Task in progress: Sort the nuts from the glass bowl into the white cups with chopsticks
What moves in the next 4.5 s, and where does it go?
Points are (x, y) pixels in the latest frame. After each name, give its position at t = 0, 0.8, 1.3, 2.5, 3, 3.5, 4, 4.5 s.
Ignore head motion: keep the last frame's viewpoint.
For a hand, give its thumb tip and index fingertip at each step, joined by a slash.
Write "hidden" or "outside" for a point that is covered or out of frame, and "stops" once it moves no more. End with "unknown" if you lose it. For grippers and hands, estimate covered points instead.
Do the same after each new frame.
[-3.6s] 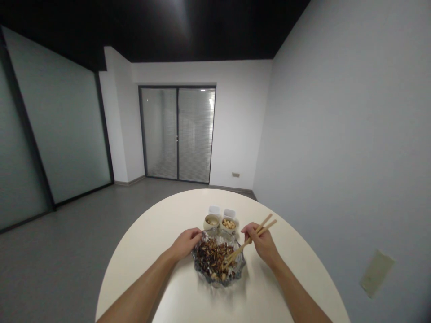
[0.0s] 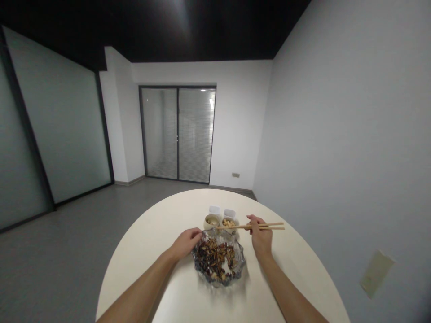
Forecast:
pair of wooden chopsticks: (249, 227) (246, 225) (250, 230) (244, 238) (242, 245) (241, 246) (242, 243) (246, 235)
pale cashew nut: hidden hidden hidden hidden (211, 271) (212, 271) (210, 262) (212, 247)
right hand: (251, 215)/(246, 218) (245, 215)/(241, 217) (251, 217)/(246, 225) (240, 228)/(238, 235) (235, 235)/(236, 242) (234, 236)/(236, 245) (238, 231)/(238, 239) (244, 224)/(242, 231)

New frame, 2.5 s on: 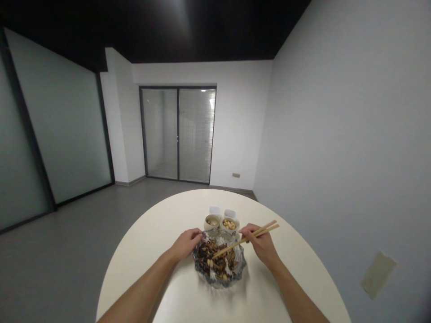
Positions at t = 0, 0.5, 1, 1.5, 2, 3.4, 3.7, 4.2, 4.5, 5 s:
pair of wooden chopsticks: (245, 239) (243, 246) (242, 247) (243, 243) (247, 236) (246, 228) (240, 243) stops
pale cashew nut: hidden (212, 271) (213, 272) (211, 262) (212, 247) hidden hidden hidden hidden hidden
right hand: (240, 228)/(239, 236) (235, 236)/(237, 242) (235, 237)/(237, 246) (239, 232)/(239, 239) (245, 225)/(242, 232) (244, 219)/(241, 225) (235, 232)/(236, 241) stops

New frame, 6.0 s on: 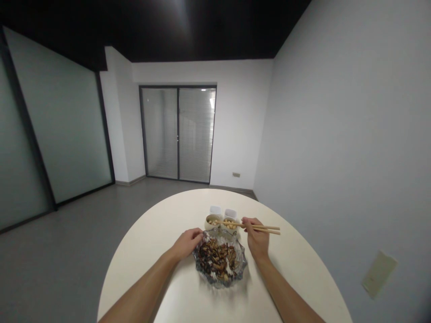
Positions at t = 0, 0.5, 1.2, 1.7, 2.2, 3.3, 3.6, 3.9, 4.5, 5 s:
pair of wooden chopsticks: (247, 226) (245, 225) (245, 246) (248, 240) (241, 244) (244, 238) (250, 231) (248, 228) (243, 228) (245, 241)
pale cashew nut: hidden hidden (212, 264) (212, 264) (212, 264) (208, 247) (211, 229) (214, 223) hidden hidden
right hand: (244, 218)/(241, 222) (243, 216)/(240, 222) (239, 231)/(237, 244) (245, 227)/(242, 237) (234, 235)/(235, 243) (239, 229)/(237, 236) (244, 223)/(241, 227) (243, 221)/(240, 224) (239, 221)/(235, 225) (238, 232)/(238, 240)

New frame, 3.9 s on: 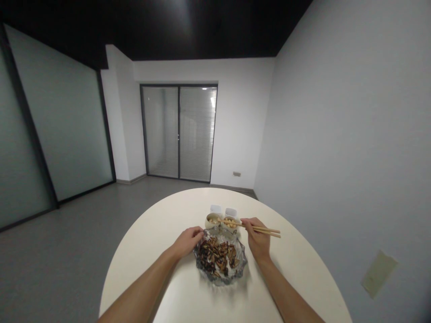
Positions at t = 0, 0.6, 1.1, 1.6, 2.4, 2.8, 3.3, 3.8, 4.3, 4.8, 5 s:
pair of wooden chopsticks: (249, 226) (244, 226) (246, 239) (250, 235) (249, 235) (248, 236) (250, 236) (252, 235) (261, 229) (262, 226) (261, 225)
right hand: (244, 219)/(240, 222) (239, 220)/(236, 223) (239, 230)/(239, 238) (243, 232)/(243, 235) (240, 233)/(238, 233) (241, 233)/(238, 232) (242, 232)/(240, 231) (243, 231)/(241, 231) (250, 223)/(249, 224) (254, 220)/(252, 219) (253, 220)/(251, 219)

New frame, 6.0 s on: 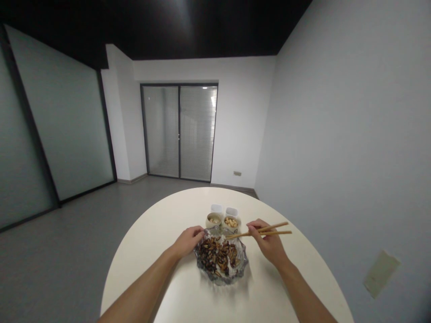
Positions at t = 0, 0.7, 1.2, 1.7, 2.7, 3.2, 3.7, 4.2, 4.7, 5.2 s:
pair of wooden chopsticks: (259, 232) (254, 236) (253, 236) (258, 232) (263, 225) (260, 226) (263, 227) (250, 237) (246, 239) (246, 239)
right hand: (249, 226)/(247, 228) (245, 230)/(243, 232) (243, 230)/(241, 233) (248, 225)/(246, 228) (256, 218)/(254, 218) (252, 219)/(250, 219) (252, 221)/(250, 223) (240, 232)/(238, 231) (237, 236)/(234, 233) (236, 236)/(233, 237)

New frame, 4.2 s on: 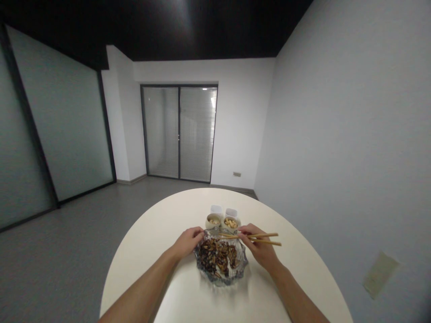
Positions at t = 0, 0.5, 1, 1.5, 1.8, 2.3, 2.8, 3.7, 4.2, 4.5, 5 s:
pair of wooden chopsticks: (250, 238) (245, 240) (245, 240) (245, 240) (245, 240) (250, 238) (256, 235) (259, 228) (257, 228) (263, 230) (257, 236)
right hand: (240, 233)/(238, 232) (236, 237)/(233, 234) (236, 237)/(232, 238) (235, 238)/(234, 238) (236, 237)/(234, 240) (240, 235)/(237, 235) (245, 229)/(244, 229) (251, 223)/(248, 221) (248, 223)/(246, 223) (253, 221)/(252, 223) (252, 224)/(246, 230)

